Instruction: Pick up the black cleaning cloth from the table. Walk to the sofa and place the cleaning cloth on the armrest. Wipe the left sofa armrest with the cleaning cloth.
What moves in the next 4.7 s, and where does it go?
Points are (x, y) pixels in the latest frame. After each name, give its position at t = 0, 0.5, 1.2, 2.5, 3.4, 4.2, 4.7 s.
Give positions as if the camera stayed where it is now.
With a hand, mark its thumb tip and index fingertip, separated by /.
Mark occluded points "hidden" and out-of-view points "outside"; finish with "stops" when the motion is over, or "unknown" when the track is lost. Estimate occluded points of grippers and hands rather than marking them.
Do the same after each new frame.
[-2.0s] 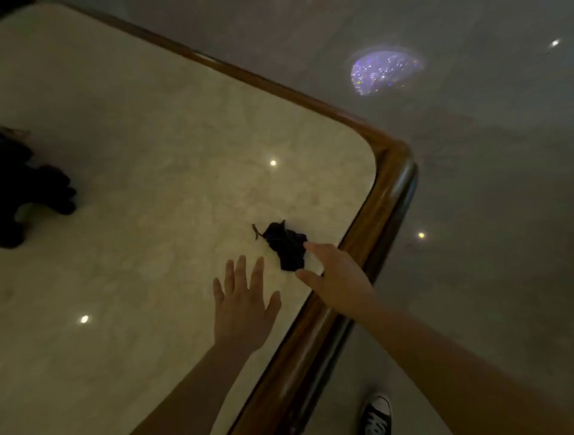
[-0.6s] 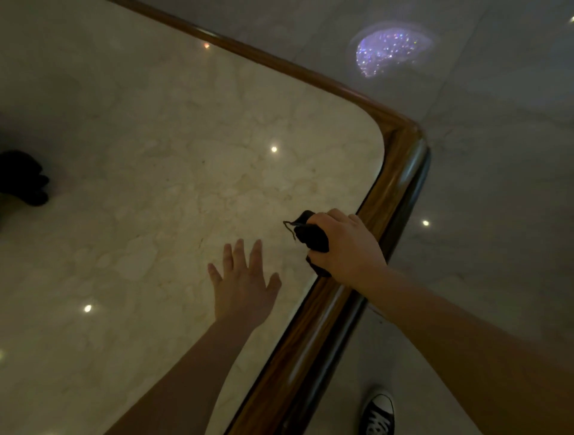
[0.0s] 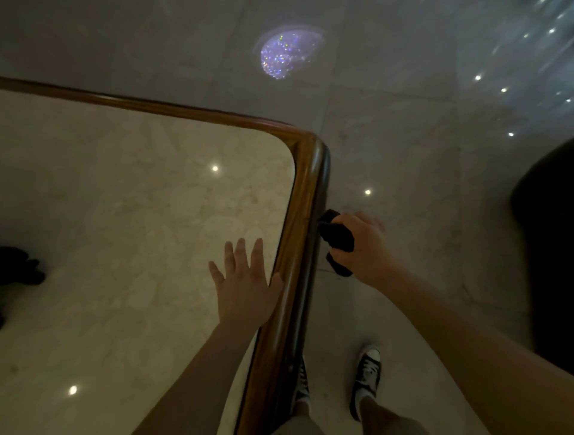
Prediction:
black cleaning cloth: (337, 240) (514, 287) outside outside outside outside outside
left hand: (277, 273)/(256, 241) (424, 293)/(393, 241) outside outside outside outside outside
right hand: (333, 250)/(331, 227) (503, 296)/(505, 266) outside outside outside outside outside

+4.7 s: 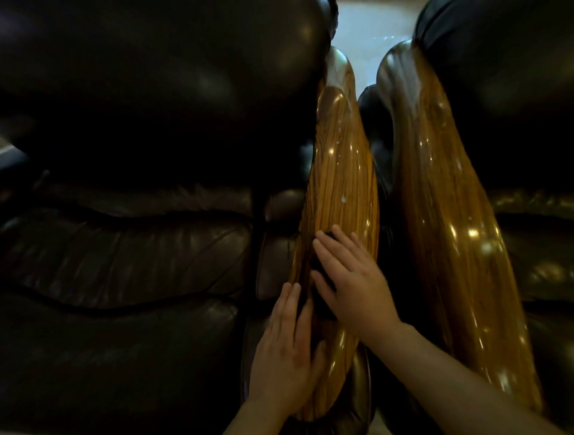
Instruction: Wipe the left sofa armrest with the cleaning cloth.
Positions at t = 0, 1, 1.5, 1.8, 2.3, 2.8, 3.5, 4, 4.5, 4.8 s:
black cleaning cloth: (323, 275) (352, 231) (339, 224) (333, 213) (335, 220) (357, 175) (335, 197) (343, 162) (333, 168) (343, 149)
left hand: (322, 343)/(308, 296) (342, 248)/(323, 212) (331, 245)/(323, 215) (334, 247)/(323, 208) (335, 249)/(323, 209) (342, 215)/(321, 181) (344, 221)/(319, 177) (345, 223)/(320, 182) stops
right hand: (318, 272)/(317, 242) (365, 211)/(387, 191) (335, 227)/(332, 200) (328, 199)/(328, 176) (332, 218)/(330, 191) (360, 163)/(370, 148) (336, 189)/(325, 170) (339, 154)/(345, 131) (326, 166)/(322, 148) (342, 138)/(350, 120)

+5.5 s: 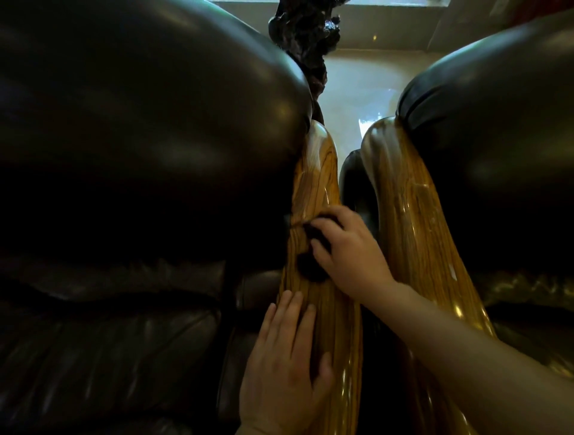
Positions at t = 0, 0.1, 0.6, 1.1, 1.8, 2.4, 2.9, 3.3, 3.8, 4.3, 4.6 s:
black cleaning cloth: (316, 248) (301, 219) (293, 177) (312, 226) (334, 235) (308, 291) (288, 384) outside (324, 399) outside (344, 371)
left hand: (325, 355)/(312, 307) (325, 352)/(310, 305) (322, 353)/(313, 304) (323, 351)/(311, 303) (324, 349)/(309, 306) (282, 365)/(280, 308) (273, 393)/(273, 333) (305, 367)/(312, 326) (289, 375)/(306, 329) (291, 375)/(308, 331) (309, 353)/(313, 325)
right hand: (314, 240)/(315, 219) (300, 210)/(309, 193) (284, 178)/(303, 150) (304, 225)/(327, 190) (323, 232)/(335, 219) (299, 292)/(317, 249) (280, 395)/(278, 341) outside/(287, 394) (318, 399)/(338, 351) outside/(295, 420) (344, 360)/(368, 331)

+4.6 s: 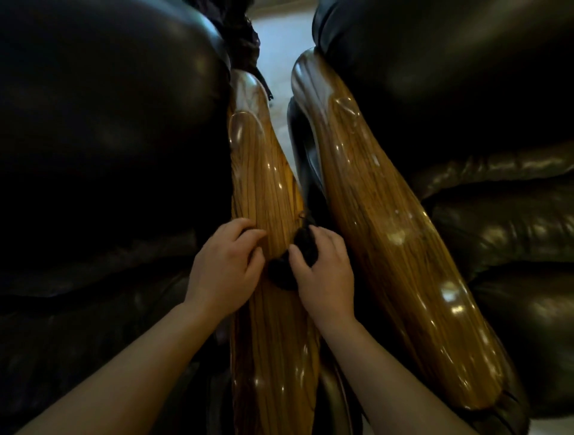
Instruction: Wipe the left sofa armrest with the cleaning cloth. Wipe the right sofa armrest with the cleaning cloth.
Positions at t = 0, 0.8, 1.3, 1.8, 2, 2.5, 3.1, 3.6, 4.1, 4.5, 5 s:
black cleaning cloth: (296, 257) (452, 322) (412, 243) (388, 225) (402, 259) (384, 222) (375, 184) (373, 195) (370, 170) (350, 143) (340, 121)
left hand: (260, 246)/(261, 228) (308, 218)/(295, 183) (307, 218)/(295, 183) (306, 216)/(295, 184) (304, 217)/(295, 183) (304, 199)/(287, 165) (289, 164)/(264, 131) (290, 168)/(263, 134) (289, 167)/(262, 134) (290, 163)/(263, 132) (291, 160)/(262, 129)
right hand: (292, 246)/(311, 223) (448, 314)/(471, 294) (412, 235)/(435, 211) (389, 218)/(401, 194) (390, 261)/(388, 227) (385, 213)/(392, 187) (375, 185)/(384, 156) (366, 195)/(363, 164) (368, 161)/(376, 137) (348, 131)/(364, 111) (336, 111)/(348, 92)

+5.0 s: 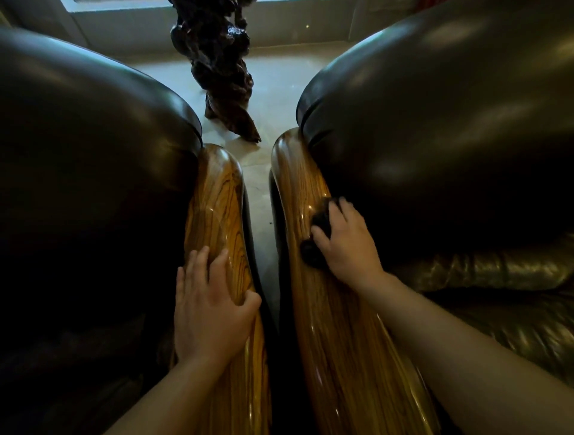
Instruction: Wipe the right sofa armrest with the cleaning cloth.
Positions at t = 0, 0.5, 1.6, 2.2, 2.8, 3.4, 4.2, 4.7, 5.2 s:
black cleaning cloth: (318, 233) (290, 179) (312, 312) outside (376, 419) outside outside outside hidden
left hand: (254, 291)/(224, 247) (249, 289)/(222, 248) (247, 286)/(224, 250) outside/(260, 378) (273, 432)/(258, 377) outside outside outside unknown
right hand: (314, 224)/(330, 199) (280, 186)/(277, 166) (302, 319)/(297, 282) outside (372, 425)/(386, 373) outside outside outside unknown

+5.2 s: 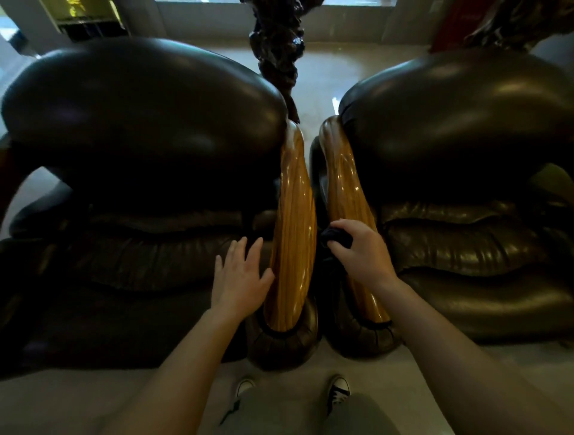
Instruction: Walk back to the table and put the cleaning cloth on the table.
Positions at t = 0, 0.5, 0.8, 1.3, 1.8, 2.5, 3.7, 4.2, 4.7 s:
black cleaning cloth: (335, 240) (320, 268) (293, 297) (235, 433) outside hidden outside outside outside
left hand: (270, 267)/(258, 234) (260, 309)/(231, 281) (237, 374)/(191, 355) outside outside unknown
right hand: (331, 241)/(329, 222) (311, 263)/(299, 242) (282, 297)/(265, 275) outside/(189, 429) outside unknown

